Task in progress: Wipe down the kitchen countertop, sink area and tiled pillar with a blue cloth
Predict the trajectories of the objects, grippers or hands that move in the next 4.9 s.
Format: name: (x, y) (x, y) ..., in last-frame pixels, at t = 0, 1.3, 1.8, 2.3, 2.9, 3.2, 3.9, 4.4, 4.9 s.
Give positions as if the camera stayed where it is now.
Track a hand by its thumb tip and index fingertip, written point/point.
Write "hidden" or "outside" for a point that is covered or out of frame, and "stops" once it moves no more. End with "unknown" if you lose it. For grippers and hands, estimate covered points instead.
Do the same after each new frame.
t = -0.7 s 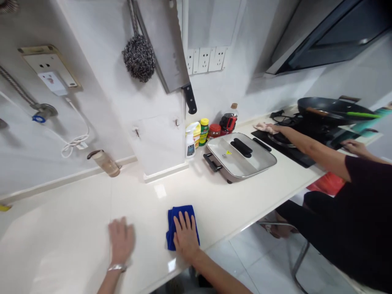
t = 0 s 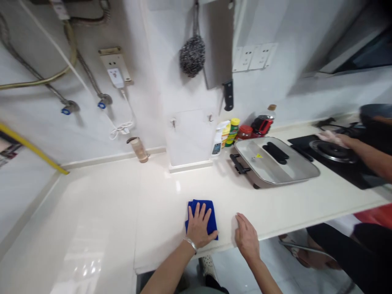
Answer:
blue cleaning cloth: (202, 219) (114, 251) (179, 213) (219, 205) (220, 209) (233, 220) (292, 208) (270, 217) (217, 236)
left hand: (217, 234)/(211, 209) (128, 249)/(117, 237) (190, 219)/(186, 203) (228, 214)/(228, 199) (162, 193)/(156, 187) (165, 193)/(159, 185) (166, 192)/(159, 186) (165, 193)/(159, 187) (145, 209)/(144, 201)
right hand: (239, 229)/(236, 216) (238, 229)/(235, 217) (237, 226)/(234, 213) (240, 225)/(235, 212) (209, 209)/(213, 195) (224, 220)/(224, 205) (283, 206)/(289, 198) (263, 216)/(268, 205) (208, 237)/(210, 220)

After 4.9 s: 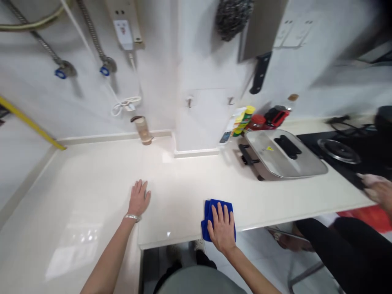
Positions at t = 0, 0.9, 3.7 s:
blue cleaning cloth: (218, 220) (146, 236) (160, 152)
left hand: (147, 191)/(146, 183) (103, 226)/(97, 216) (110, 220)/(96, 215)
right hand: (210, 221)/(212, 206) (132, 247)/(134, 225) (154, 152)/(157, 145)

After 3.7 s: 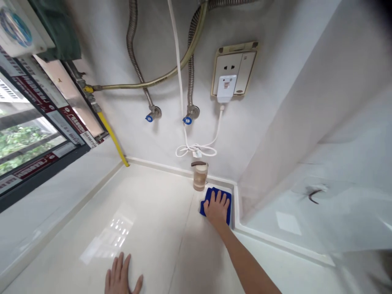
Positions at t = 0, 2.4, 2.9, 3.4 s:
blue cleaning cloth: (216, 205) (178, 185) (174, 201) (180, 259)
left hand: (138, 276)/(129, 256) (188, 187)/(190, 179) (185, 205)/(187, 195) (195, 268)/(199, 250)

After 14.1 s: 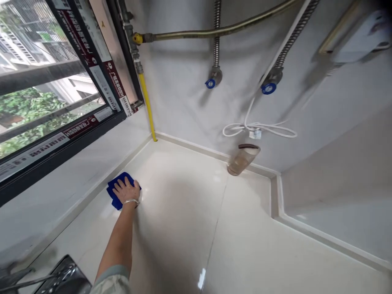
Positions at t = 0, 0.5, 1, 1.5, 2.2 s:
blue cleaning cloth: (122, 189) (135, 223) (170, 283) outside outside
left hand: (135, 181)/(125, 178) (150, 220)/(144, 207) (186, 284)/(183, 260) outside (233, 249)/(221, 226)

